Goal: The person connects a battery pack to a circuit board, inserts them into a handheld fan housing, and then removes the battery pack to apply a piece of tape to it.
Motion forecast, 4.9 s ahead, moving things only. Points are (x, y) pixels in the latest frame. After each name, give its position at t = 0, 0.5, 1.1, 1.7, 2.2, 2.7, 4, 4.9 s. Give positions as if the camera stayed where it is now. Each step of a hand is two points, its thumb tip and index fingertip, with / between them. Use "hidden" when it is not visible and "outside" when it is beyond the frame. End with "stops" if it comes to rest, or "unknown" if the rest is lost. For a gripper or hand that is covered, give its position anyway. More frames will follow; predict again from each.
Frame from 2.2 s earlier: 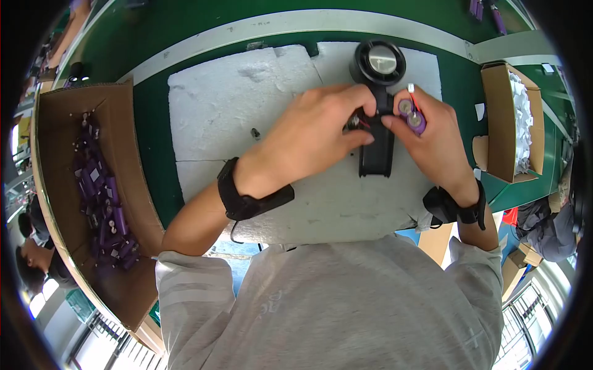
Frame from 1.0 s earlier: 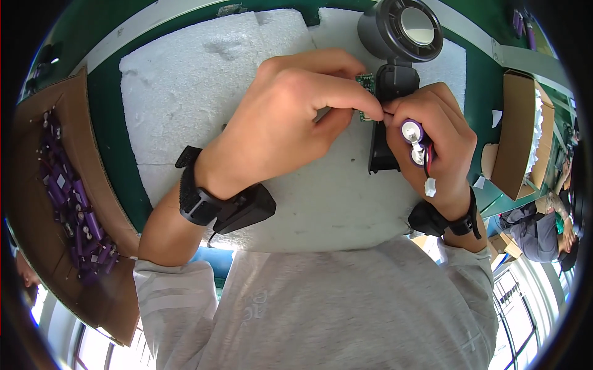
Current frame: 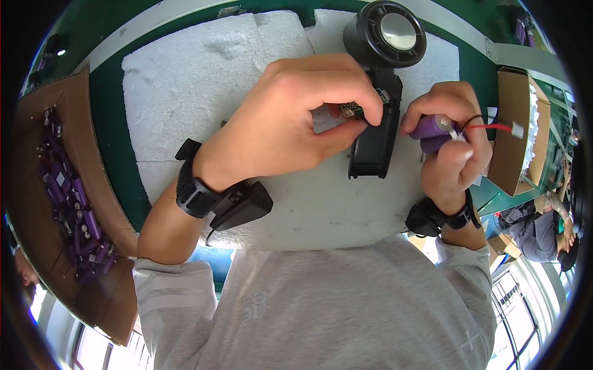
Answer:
purple battery pack: (435, 132) (416, 118) (417, 138) (433, 130) (428, 136) (432, 133) (433, 126) (419, 132)
small green circuit board: (357, 107) (351, 106) hidden hidden hidden (355, 88) (368, 97) (364, 88)
left hand: (343, 124)/(368, 119) (366, 140)/(371, 115) (374, 104)/(380, 94) (370, 105)/(366, 105) (367, 111)/(365, 106) (349, 120)/(375, 85) (349, 117)/(375, 91) (351, 111)/(381, 85)
right hand: (428, 129)/(417, 97) (393, 105)/(387, 72) (375, 124)/(385, 99) (404, 110)/(406, 95) (386, 115)/(388, 103) (395, 115)/(397, 108) (398, 113)/(400, 110) (378, 122)/(388, 114)

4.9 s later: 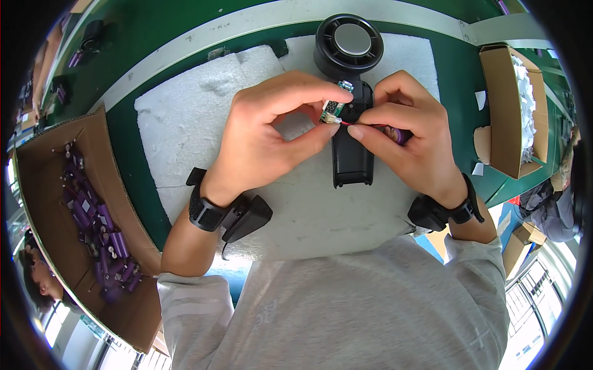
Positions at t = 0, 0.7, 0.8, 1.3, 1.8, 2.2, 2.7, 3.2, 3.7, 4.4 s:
small green circuit board: (335, 104) (334, 110) (334, 109) (334, 109) (334, 108) (339, 103) (345, 103) (354, 109) (357, 107) (359, 116)
left hand: (330, 126)/(347, 98) (322, 135)/(330, 120) (324, 136)/(329, 121) (330, 135)/(332, 117) (334, 138)/(335, 107) (333, 131)/(334, 98) (324, 124)/(345, 90) (323, 122)/(354, 95) (324, 120)/(348, 96) (325, 127)/(351, 112)
right hand: (358, 131)/(365, 122) (360, 126)/(369, 123) (361, 125)/(370, 122) (361, 121)/(366, 111) (359, 123)/(365, 110) (361, 123)/(367, 113) (358, 128)/(361, 113) (358, 121)/(363, 90) (360, 117)/(371, 92) (359, 125)/(357, 98)

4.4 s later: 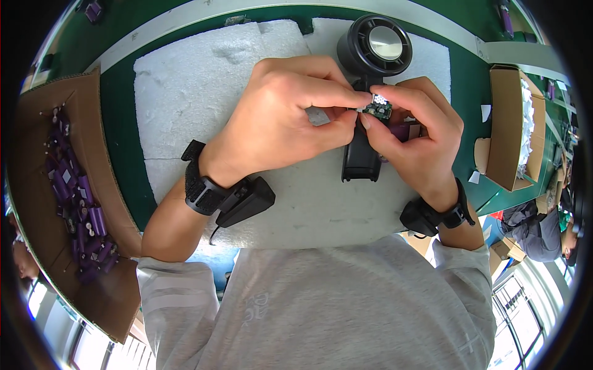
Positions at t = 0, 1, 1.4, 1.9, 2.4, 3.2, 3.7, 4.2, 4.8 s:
black handheld fan housing: (370, 91) (370, 91) (370, 92) (369, 93) (370, 93) (369, 94) (366, 94) (346, 65) (346, 66)
purple battery pack: (404, 132) (403, 135) (403, 135) (401, 135) (401, 136) (399, 141) (401, 138) (399, 106) (389, 101)
small green circuit board: (375, 106) (370, 99) (371, 104) (369, 106) (371, 104) (374, 100) (371, 113) (345, 78) (347, 81)
white tape backing: hidden hidden hidden hidden hidden hidden hidden (411, 109) (403, 93)
left hand: (340, 112)/(370, 100) (344, 119)/(362, 84) (346, 125)/(366, 92) (346, 119)/(361, 90) (347, 119)/(359, 91) (354, 108)/(377, 90) (352, 106)/(377, 98) (325, 89)/(359, 74) (327, 95)/(358, 75)
right hand: (371, 117)/(377, 88) (372, 107)/(378, 89) (377, 111)/(380, 96) (375, 113)/(374, 95) (378, 110)/(379, 93) (377, 108)/(386, 94) (372, 131)/(385, 106) (397, 118)/(388, 81) (407, 110)/(409, 100)

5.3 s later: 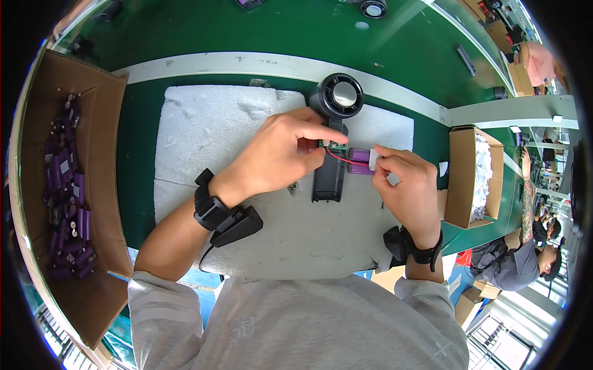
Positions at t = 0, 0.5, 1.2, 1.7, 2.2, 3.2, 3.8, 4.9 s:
purple battery pack: (365, 162) (365, 162) (365, 162) (364, 162) (364, 161) (369, 159) (363, 196) (373, 191)
white tape backing: (373, 159) (374, 158) (371, 160) (370, 159) (368, 159) (437, 68) (433, 85) (433, 85)
right hand: (379, 170)/(382, 165) (380, 171)/(383, 167) (381, 172)/(384, 172) (381, 169)/(382, 165) (384, 167)/(385, 163) (430, 136)/(427, 126) (367, 197)/(357, 161) (380, 229)/(365, 151)

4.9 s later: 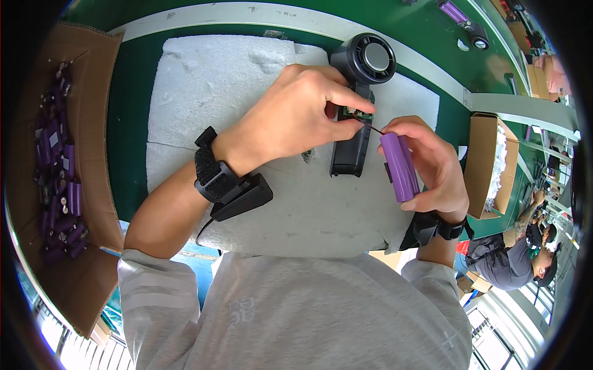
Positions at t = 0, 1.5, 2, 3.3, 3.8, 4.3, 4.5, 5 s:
black handheld fan housing: (359, 100) (359, 104) (359, 104) (361, 105) (355, 105) (388, 44) outside outside
purple battery pack: (399, 166) (355, 158) (355, 156) (351, 151) (348, 152) (383, 66) outside hidden
left hand: (351, 125)/(369, 108) (346, 120)/(371, 113) (350, 125)/(365, 113) (345, 139)/(367, 112) (341, 140)/(362, 115) (353, 110)/(369, 76) (351, 102)/(362, 78) (358, 104)/(366, 93)
right hand: (401, 209)/(390, 121) (358, 186)/(361, 149) (356, 185)/(360, 149) (348, 175)/(363, 141) (346, 183)/(351, 132) (381, 95)/(403, 52) (389, 16)/outside outside

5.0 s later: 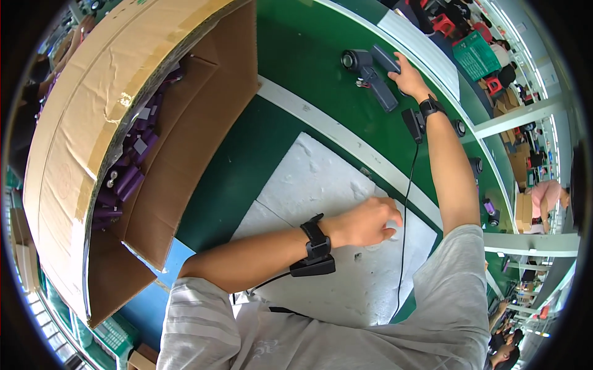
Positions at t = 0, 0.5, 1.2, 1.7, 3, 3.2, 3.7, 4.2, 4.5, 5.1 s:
black handheld fan housing: (370, 75) (371, 82) (404, 269) (397, 260) (392, 252) (405, 249) (397, 244) stops
gray handheld fan housing: (389, 63) (397, 72) (415, 90) (415, 90) hidden hidden hidden hidden hidden hidden
purple battery pack: hidden hidden hidden hidden (412, 258) (405, 257) (397, 267) (398, 271) (397, 273) (404, 275)
small green circuit board: (361, 83) (364, 91) (388, 272) (378, 262) (380, 251) stops
left hand: (390, 230)/(396, 225) (390, 224)/(396, 220) (370, 183)/(371, 169) (137, 93)/(122, 74) (366, 271)/(385, 251) (374, 262)/(387, 243) (374, 258)/(388, 253) (373, 258)/(389, 253) (372, 250)/(388, 255) (382, 259)/(395, 255)
right hand: (391, 71)/(393, 57) (381, 89)/(380, 76) (395, 256)/(409, 229) (378, 255)/(382, 252) (407, 259)/(411, 241) (391, 256)/(407, 243) (383, 262)/(400, 249) (381, 264)/(398, 247) stops

